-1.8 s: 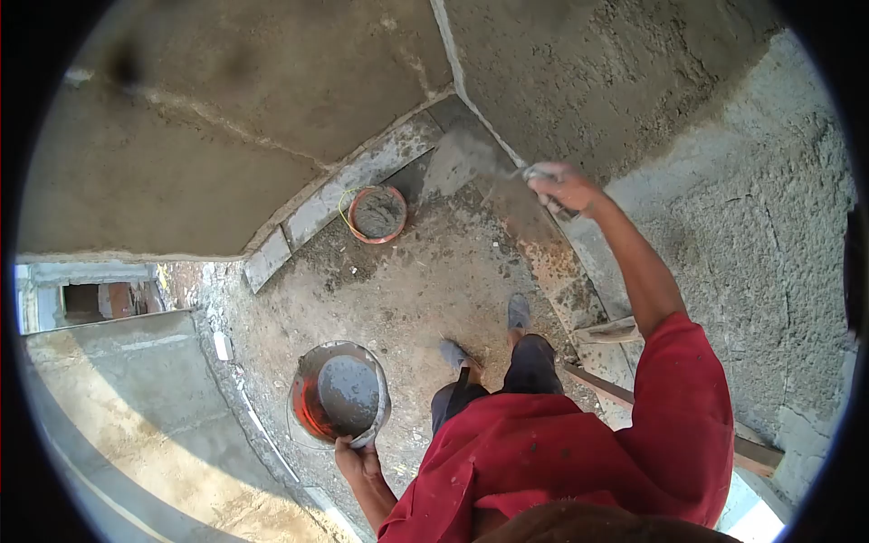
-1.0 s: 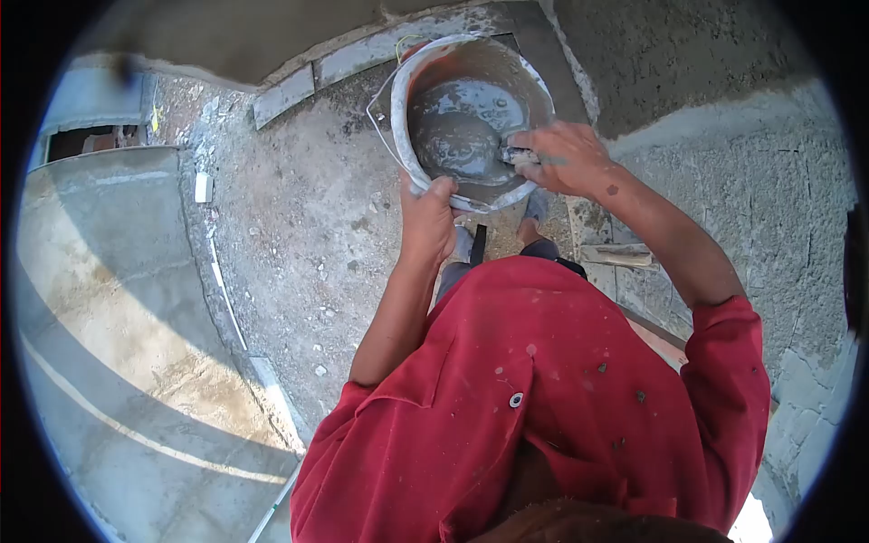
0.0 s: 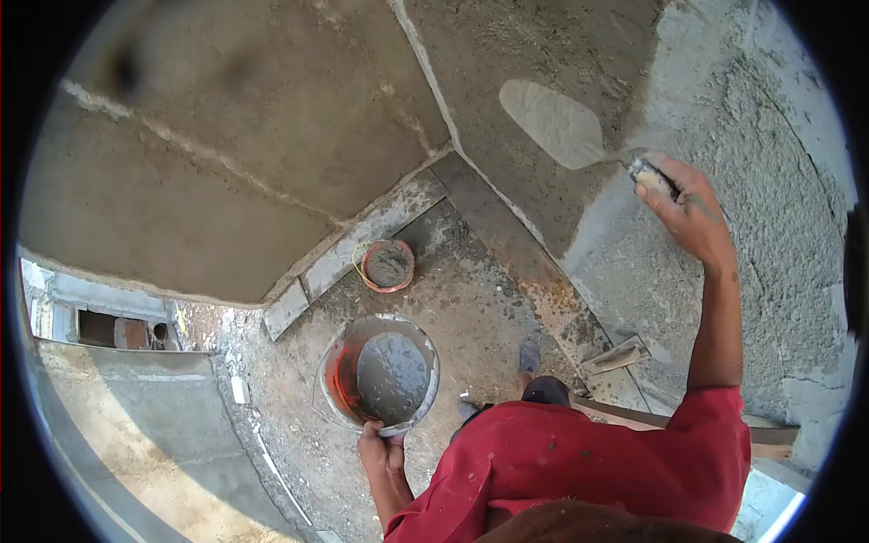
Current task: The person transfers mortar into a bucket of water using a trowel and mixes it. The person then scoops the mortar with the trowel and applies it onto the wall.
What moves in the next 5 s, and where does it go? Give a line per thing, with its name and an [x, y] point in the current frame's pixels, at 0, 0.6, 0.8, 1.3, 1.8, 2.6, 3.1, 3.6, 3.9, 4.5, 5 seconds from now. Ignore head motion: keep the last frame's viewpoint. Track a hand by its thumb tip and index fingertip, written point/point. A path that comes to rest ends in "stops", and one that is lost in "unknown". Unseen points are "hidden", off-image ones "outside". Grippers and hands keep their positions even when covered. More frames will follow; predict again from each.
cement-coated orange bucket with wire handle: [380, 375] [393, 380] [370, 396] [376, 388] [409, 355] [383, 389] [444, 362] [430, 343] [405, 371] [437, 368] [450, 341]
steel masonry trowel: [577, 137] [408, 381] [379, 408] [488, 247] [443, 309] [396, 403] [601, 166] [450, 334] [415, 389] [548, 231] [474, 303]
left hand: [379, 425]/[375, 405] [388, 425]/[376, 400] [369, 440]/[355, 415] [373, 432]/[367, 415] [398, 408]/[388, 382] [382, 433]/[371, 414] [431, 403]/[429, 389] [419, 392]/[408, 370] [398, 412]/[384, 388] [427, 403]/[421, 388] [436, 390]/[426, 369]
right hand: [640, 186]/[636, 167] [446, 390]/[431, 369] [418, 419]/[411, 394] [542, 258]/[534, 249] [515, 329]/[491, 307] [435, 406]/[427, 389] [647, 213]/[645, 188] [494, 345]/[478, 327] [452, 392]/[442, 371] [574, 263]/[570, 256] [525, 322]/[503, 304]

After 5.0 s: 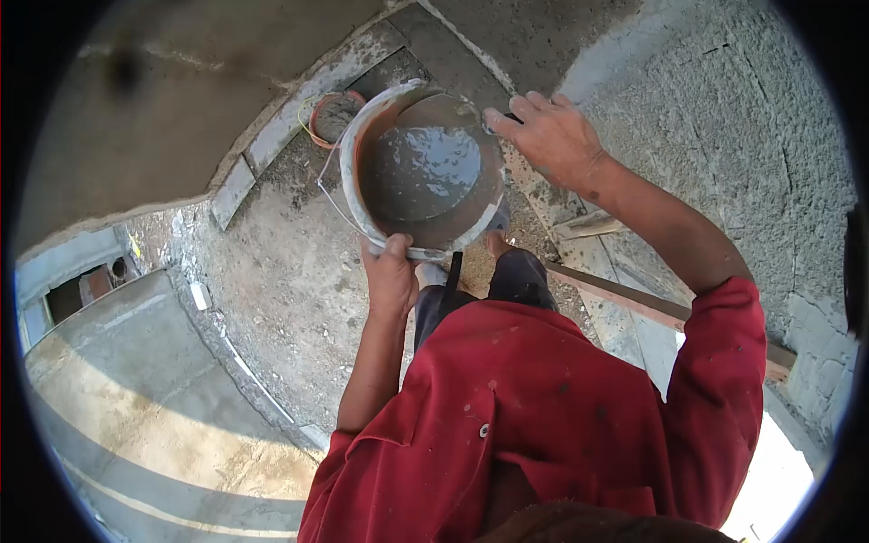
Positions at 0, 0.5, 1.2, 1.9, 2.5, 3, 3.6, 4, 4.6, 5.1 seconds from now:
cement-coated orange bucket with wire handle: [422, 170] [350, 267] [405, 249] [434, 205] [410, 244] [446, 220] [388, 253] [380, 214] [408, 234] [320, 276]
steel masonry trowel: [458, 115] [369, 286] [604, 59] [459, 215] [536, 189] [555, 140] [410, 283] [554, 56] [442, 178] [348, 300]
left hand: [406, 238]/[391, 210] [348, 323]/[327, 291] [404, 296]/[385, 274] [425, 273]/[400, 241] [394, 314]/[379, 282] [421, 295]/[403, 255] [376, 336]/[344, 284] [366, 306]/[336, 260] [390, 316]/[359, 267] [333, 353]/[292, 311]
right hand: [527, 144]/[498, 117] [415, 296]/[405, 267] [631, 103]/[626, 95] [508, 230]/[492, 204] [604, 184]/[585, 170] [638, 179]/[625, 141] [487, 290]/[468, 254] [672, 84]/[643, 77] [526, 205]/[506, 183] [409, 294]/[386, 263]

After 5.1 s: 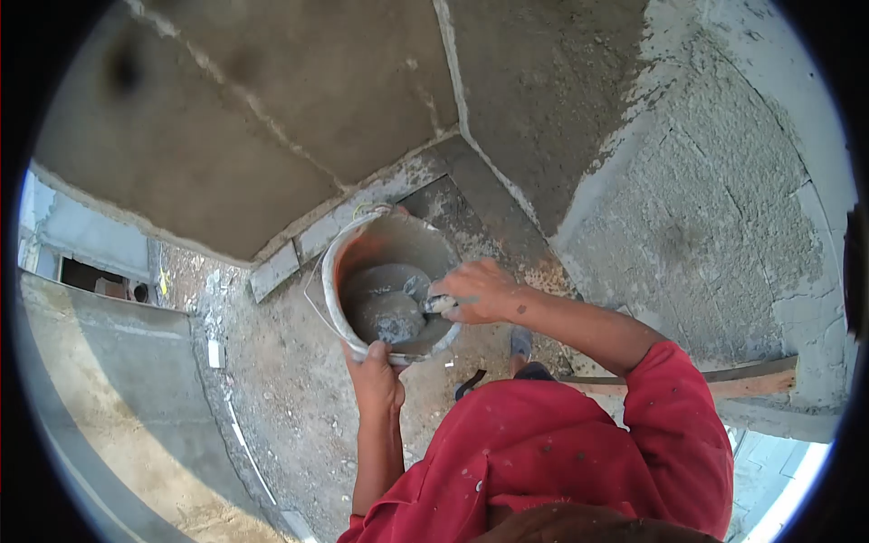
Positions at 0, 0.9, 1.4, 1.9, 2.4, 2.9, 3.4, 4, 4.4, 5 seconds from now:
cement-coated orange bucket with wire handle: [392, 286] [437, 235] [437, 280] [385, 274] [424, 271] [431, 283] [364, 265] [410, 262] [434, 284] [339, 323]
steel masonry trowel: [405, 316] [540, 127] [461, 292] [417, 261] [615, 83] [458, 263] [383, 282] [624, 87] [417, 282] [373, 326]
left hand: [386, 346]/[359, 313] [427, 290]/[402, 265] [430, 329]/[402, 296] [381, 341]/[356, 310] [415, 327]/[390, 300] [423, 341]/[388, 297] [361, 336]/[333, 305] [401, 318]/[378, 292] [421, 342]/[401, 310] [345, 372]/[310, 343]
right hand: [453, 316]/[438, 294] [602, 152]/[593, 128] [509, 298]/[495, 275] [499, 252]/[485, 234] [680, 131]/[679, 104] [506, 274]/[490, 262] [439, 273]/[430, 252] [682, 145]/[680, 122] [471, 287]/[468, 277] [410, 318]/[399, 299]

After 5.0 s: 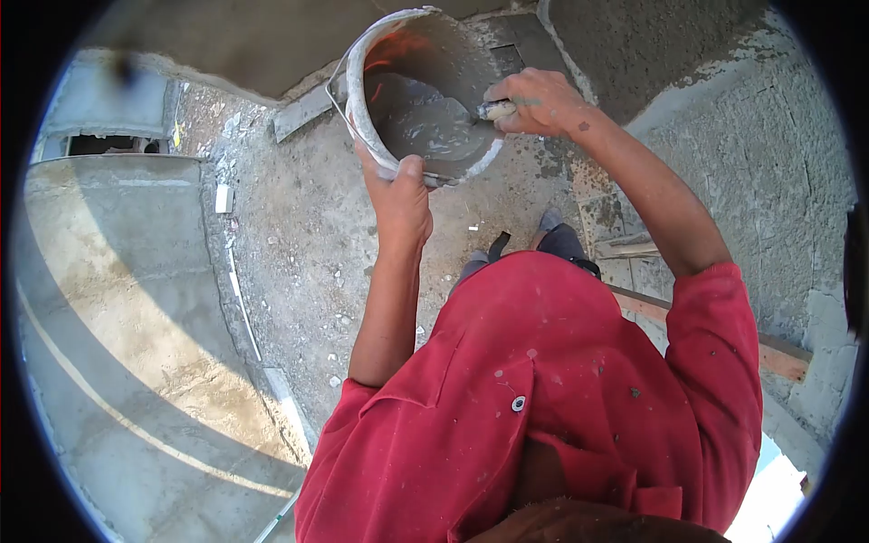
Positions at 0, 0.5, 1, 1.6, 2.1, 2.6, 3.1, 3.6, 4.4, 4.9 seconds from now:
cement-coated orange bucket with wire handle: [426, 98] [406, 66] [489, 49] [468, 3] [370, 29] [373, 16] outside outside outside outside
steel masonry trowel: [455, 124] [453, 45] outside outside [383, 57] outside outside outside outside outside
left hand: [415, 160]/[377, 119] [407, 107]/[375, 96] [483, 76]/[460, 65] [452, 46]/[421, 18] [358, 80]/[330, 59] [371, 43]/[343, 41] [432, 9]/[409, 3] outside outside [419, 11]/[397, 8]
right hand: [505, 122]/[495, 101] [504, 55]/[492, 47] [682, 8]/outside [526, 13]/[526, 8] [423, 57]/[417, 48] outside outside outside outside outside

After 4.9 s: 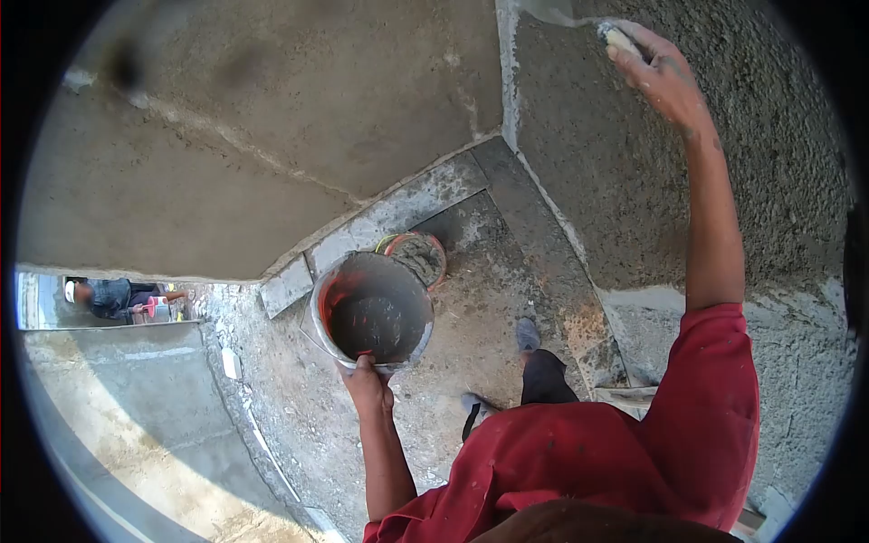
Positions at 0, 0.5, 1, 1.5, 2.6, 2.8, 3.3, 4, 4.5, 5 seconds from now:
cement-coated orange bucket with wire handle: [372, 311] [378, 316] [305, 373] [289, 286] [352, 344] [352, 359] [307, 408] [311, 328] [375, 331] [359, 349]
steel masonry trowel: [559, 14] [352, 317] [347, 342] [309, 280] [360, 333] [331, 364] [347, 351] [348, 334] [579, 101] [356, 305]
left hand: [372, 360]/[345, 337] [376, 369]/[340, 334] [312, 421]/[267, 385] [298, 354]/[270, 330] [357, 405]/[311, 370] [357, 417]/[319, 386] [327, 453]/[269, 417] [323, 390]/[294, 368] [375, 381]/[348, 358] [364, 405]/[322, 368]
right hand: [609, 63]/[604, 40] [412, 328]/[392, 315] [391, 318]/[368, 301] [379, 274]/[365, 254] [418, 350]/[402, 334] [399, 379]/[376, 365] [396, 342]/[388, 330] [409, 329]/[395, 307] [645, 155]/[642, 125] [422, 324]/[397, 310]

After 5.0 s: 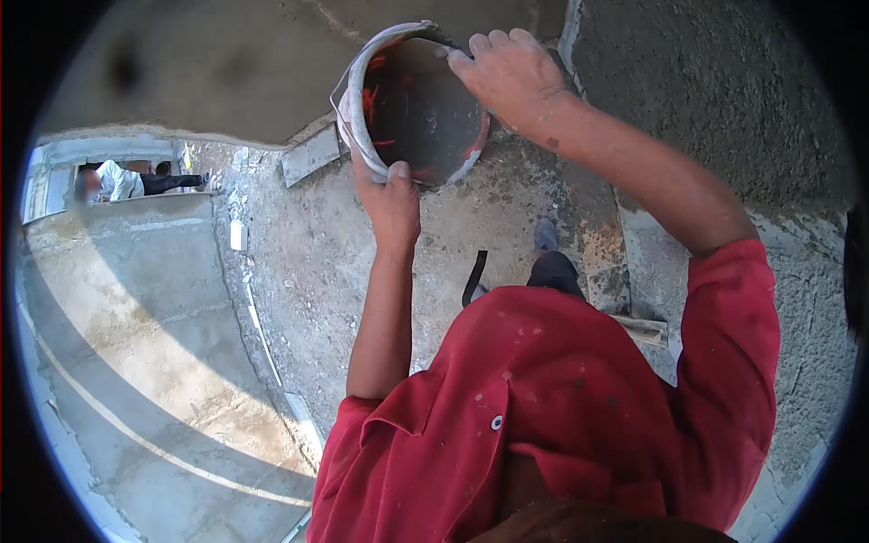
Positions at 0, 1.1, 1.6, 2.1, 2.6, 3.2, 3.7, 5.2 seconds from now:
cement-coated orange bucket with wire handle: [415, 105] [379, 213] [396, 170] [361, 196] [415, 196] [419, 186] stops
steel masonry trowel: [428, 57] [567, 95] [536, 83] [486, 150] [451, 124] [452, 154] [436, 157] [440, 153]
left hand: [401, 170]/[367, 124] [371, 252]/[359, 239] [378, 217]/[375, 206] [345, 224]/[343, 214] [408, 211]/[412, 209] [414, 198]/[411, 197] [413, 199]/[409, 197] [407, 198]/[403, 199]
right hand: [488, 88]/[466, 72] [610, 111]/[602, 108] [587, 113]/[586, 102] [505, 173]/[514, 154] [475, 130]/[467, 122] [459, 158]/[466, 154] [452, 161]/[450, 153] [444, 159]/[451, 158]

